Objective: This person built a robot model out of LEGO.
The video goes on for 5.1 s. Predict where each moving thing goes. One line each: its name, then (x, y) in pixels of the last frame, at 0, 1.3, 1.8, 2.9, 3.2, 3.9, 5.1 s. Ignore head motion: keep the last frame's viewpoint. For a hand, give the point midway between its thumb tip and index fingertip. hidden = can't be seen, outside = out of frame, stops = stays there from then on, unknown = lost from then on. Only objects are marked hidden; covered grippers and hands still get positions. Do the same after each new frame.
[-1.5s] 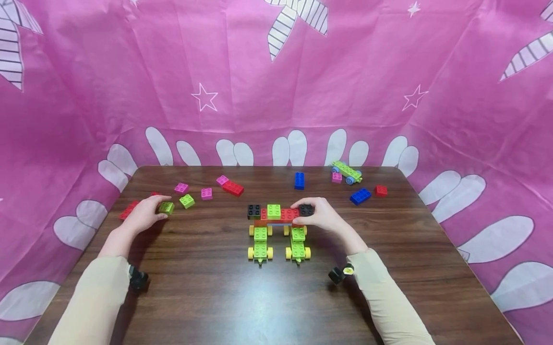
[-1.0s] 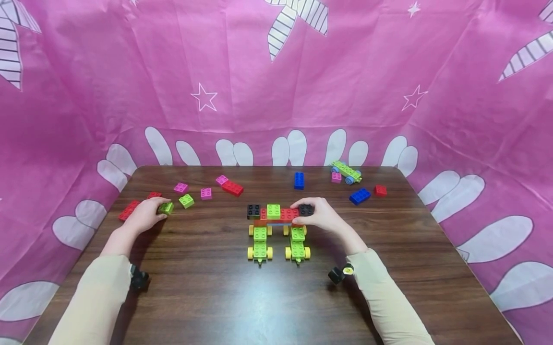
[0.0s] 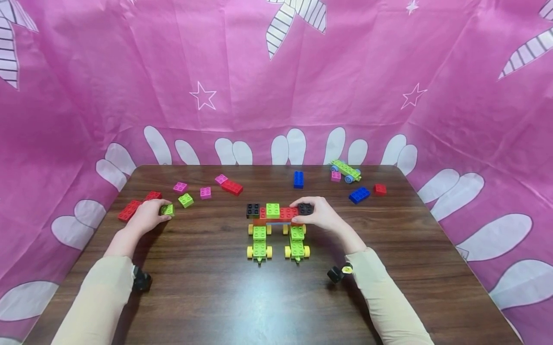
lime green square brick: (168, 210) (230, 197) (263, 199) (285, 206) stops
left hand: (172, 212) (238, 197) (273, 200) (296, 210) stops

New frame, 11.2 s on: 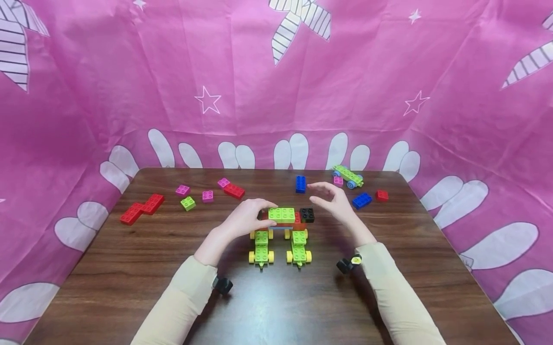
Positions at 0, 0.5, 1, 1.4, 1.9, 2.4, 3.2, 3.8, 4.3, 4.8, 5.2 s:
blue rectangular brick: (301, 184) (301, 184) (301, 184) (301, 184) (300, 184) (301, 184) (304, 190) (308, 195) stops
right hand: (316, 193) (314, 184) (311, 183) (308, 182) (306, 182) (307, 183) (311, 188) (315, 194) (317, 194) (313, 196) (314, 197)

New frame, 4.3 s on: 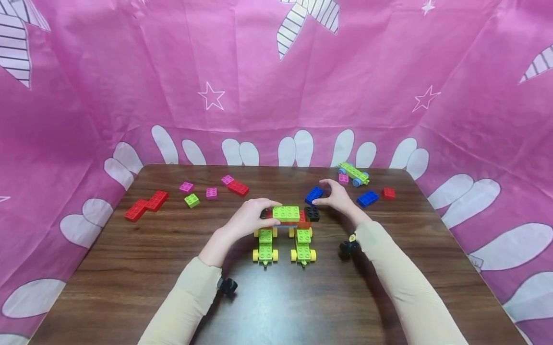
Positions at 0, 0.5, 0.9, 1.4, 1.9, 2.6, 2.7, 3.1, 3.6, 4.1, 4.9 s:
blue rectangular brick: (314, 196) (314, 196) (314, 197) (314, 199) (312, 195) (308, 187) (306, 188) (294, 193) (286, 204) stops
right hand: (322, 192) (319, 195) (320, 196) (322, 199) (320, 196) (316, 189) (314, 189) (302, 195) (293, 205) stops

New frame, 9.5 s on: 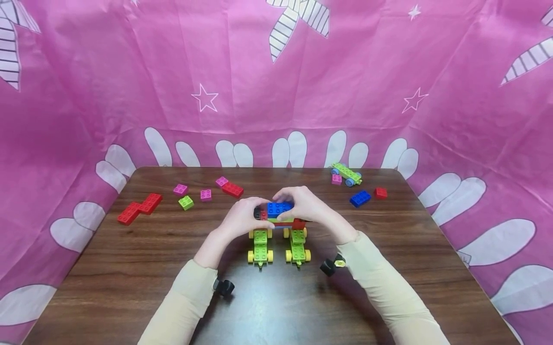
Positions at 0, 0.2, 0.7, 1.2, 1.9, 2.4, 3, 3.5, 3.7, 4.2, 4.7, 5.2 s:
blue rectangular brick: (360, 198) (360, 198) (360, 198) (360, 198) (360, 198) (362, 200) (361, 200) (359, 200) (359, 199) (358, 199) (353, 194) (341, 185)
right hand: (280, 210) (281, 206) (320, 179) (355, 179) (368, 191) (365, 198) (367, 197) (364, 197) (362, 199) (362, 200) (356, 193) (345, 184)

